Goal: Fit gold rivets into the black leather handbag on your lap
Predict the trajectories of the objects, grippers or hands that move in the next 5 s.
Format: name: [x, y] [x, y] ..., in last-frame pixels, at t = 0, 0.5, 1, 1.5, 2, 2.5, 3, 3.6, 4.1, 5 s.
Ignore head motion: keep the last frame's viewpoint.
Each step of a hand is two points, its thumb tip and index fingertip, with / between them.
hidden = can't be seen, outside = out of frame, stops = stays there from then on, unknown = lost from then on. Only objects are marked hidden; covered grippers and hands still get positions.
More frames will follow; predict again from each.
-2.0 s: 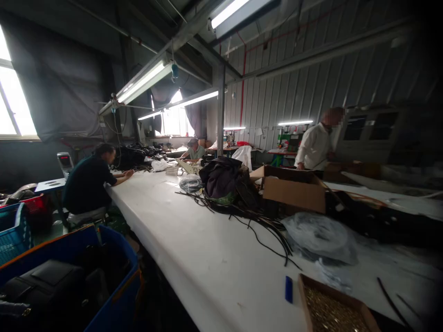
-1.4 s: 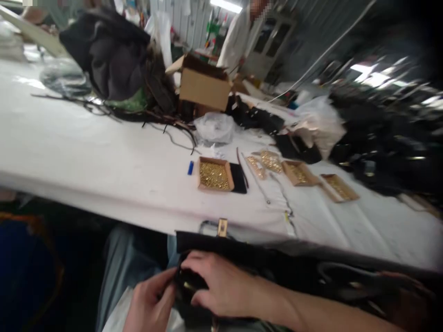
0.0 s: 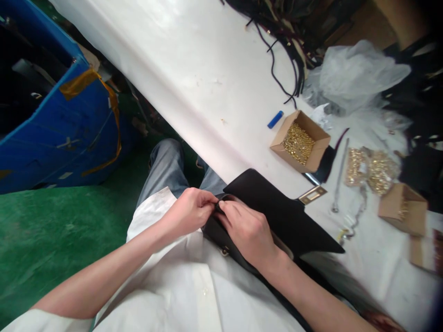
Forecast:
left hand: [210, 210]/[221, 216] [210, 209]/[221, 212] [213, 211]/[221, 213] [213, 211]/[222, 213] [212, 211]/[219, 212] [214, 210]/[219, 210] [217, 210]/[221, 211] [216, 212]/[221, 215] [221, 207]/[224, 212] [218, 201]/[223, 204]
right hand: [222, 211]/[218, 209] [225, 211]/[218, 202] [225, 215]/[215, 204] [222, 217]/[215, 211] [223, 214]/[219, 202] [227, 213]/[225, 206] [229, 212]/[227, 204] [230, 215]/[225, 207] [233, 211]/[229, 204] [230, 205]/[227, 198]

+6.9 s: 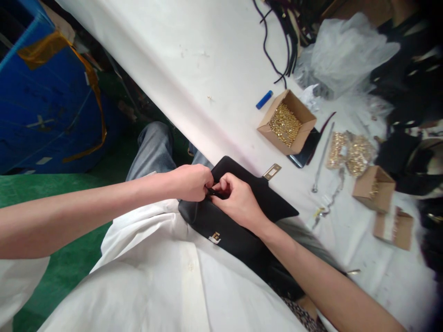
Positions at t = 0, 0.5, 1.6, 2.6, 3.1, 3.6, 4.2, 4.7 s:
right hand: [213, 196]/[225, 192] [214, 197]/[210, 193] [209, 194]/[205, 196] [211, 192]/[209, 194] [212, 193]/[211, 192] [213, 193]/[210, 189] stops

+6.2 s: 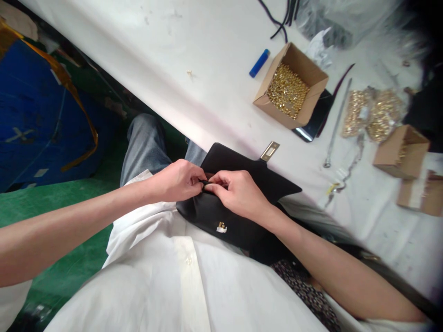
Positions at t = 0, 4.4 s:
right hand: [208, 186]/[209, 188] [288, 110]/[288, 108]

